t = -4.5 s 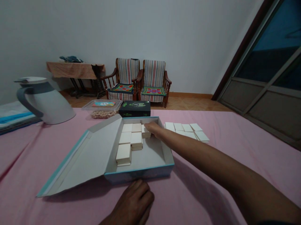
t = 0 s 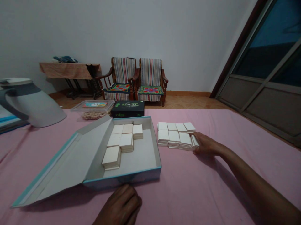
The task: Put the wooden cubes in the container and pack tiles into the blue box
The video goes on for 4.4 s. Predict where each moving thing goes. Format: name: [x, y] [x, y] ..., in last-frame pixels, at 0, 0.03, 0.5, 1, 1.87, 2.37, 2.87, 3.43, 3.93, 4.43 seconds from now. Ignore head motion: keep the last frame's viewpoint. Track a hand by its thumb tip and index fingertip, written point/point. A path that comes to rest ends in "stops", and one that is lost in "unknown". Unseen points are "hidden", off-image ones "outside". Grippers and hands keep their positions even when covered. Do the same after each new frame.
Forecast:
stack of pale wooden tiles: [195, 142] [195, 142] [201, 136] [140, 141] [138, 146] [138, 144] [138, 142] hidden hidden [136, 142]
right hand: [195, 151]/[189, 136] [196, 151]/[189, 136] [198, 144]/[199, 138] [141, 153]/[139, 138] [143, 149]/[145, 152] unknown

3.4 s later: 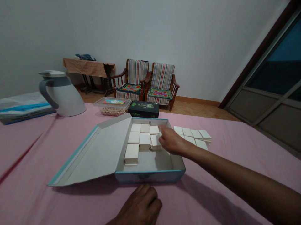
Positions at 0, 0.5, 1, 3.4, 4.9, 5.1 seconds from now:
stack of pale wooden tiles: [202, 145] [202, 145] [202, 145] [203, 153] [147, 161] [150, 161]
left hand: [157, 205]/[157, 212] [155, 207]/[157, 213] [153, 206]/[158, 211] [161, 205]/[165, 207] unknown

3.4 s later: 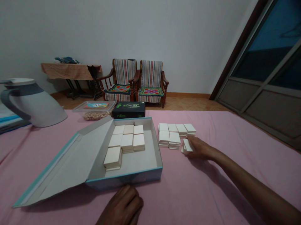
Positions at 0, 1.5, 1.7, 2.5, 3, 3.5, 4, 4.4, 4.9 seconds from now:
stack of pale wooden tiles: [187, 147] [130, 164] [133, 164] [129, 163] [126, 157] stops
right hand: [186, 154]/[184, 144] [133, 176]/[129, 156] [139, 176]/[132, 158] [121, 174]/[143, 185] [137, 163]/[140, 169] [142, 157]/[135, 159] [182, 141]/[180, 137] stops

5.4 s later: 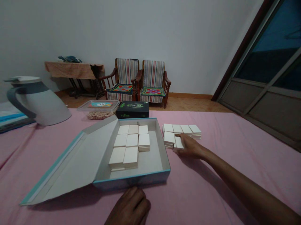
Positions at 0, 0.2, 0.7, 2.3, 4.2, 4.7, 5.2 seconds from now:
blue cardboard box with hinged lid: [132, 157] [132, 157] [132, 157] [132, 157] [132, 157] [133, 156] [120, 161]
stack of pale wooden tiles: [179, 144] [179, 145] [184, 139] [138, 160] [120, 197] stops
left hand: [142, 206]/[146, 212] [142, 207]/[147, 212] [141, 209]/[146, 215] [145, 209]/[145, 217] [139, 219]/[145, 219] [98, 208]/[94, 188] [80, 167]/[86, 165]
right hand: [178, 151]/[176, 138] [179, 153]/[176, 136] [186, 148]/[183, 140] [133, 172]/[155, 182] [146, 151]/[144, 144] [154, 120]/[152, 118] [156, 128]/[154, 126]

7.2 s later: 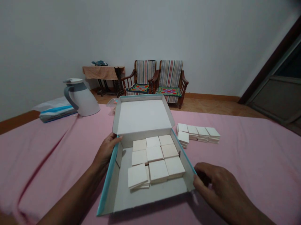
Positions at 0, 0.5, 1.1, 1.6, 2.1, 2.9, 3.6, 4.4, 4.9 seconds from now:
stack of pale wooden tiles: [138, 177] [138, 177] [138, 175] [137, 178] hidden hidden [144, 173] stops
left hand: [125, 138]/[125, 133] [126, 130]/[130, 129] [128, 134]/[132, 134] [126, 136]/[130, 135] stops
right hand: [194, 176]/[198, 186] [194, 173]/[202, 184] [145, 182]/[136, 174] [140, 184]/[136, 177] [137, 185]/[136, 185] [137, 185]/[134, 184] [129, 170]/[137, 157] [125, 175]/[136, 164] [126, 165]/[138, 156]

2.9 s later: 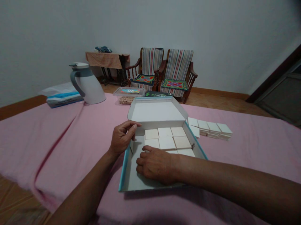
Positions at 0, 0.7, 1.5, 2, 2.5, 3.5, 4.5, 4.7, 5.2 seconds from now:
stack of pale wooden tiles: [225, 131] [225, 131] [225, 131] [225, 131] [225, 131] hidden [221, 130] [224, 131] [237, 133]
left hand: [138, 126]/[141, 126] [138, 126]/[141, 127] [137, 126]/[141, 127] [137, 126]/[140, 127] [137, 126]/[141, 127] [137, 126]/[138, 128] [137, 125]/[138, 127] [137, 127]/[138, 128] [129, 125]/[132, 125]
right hand: [148, 174]/[144, 172] [140, 159]/[146, 147] [137, 164]/[146, 154] [137, 154]/[147, 146] [141, 189]/[144, 164] [204, 122]/[202, 119] [225, 139]/[219, 129] [223, 139]/[221, 132] [236, 142]/[238, 135]

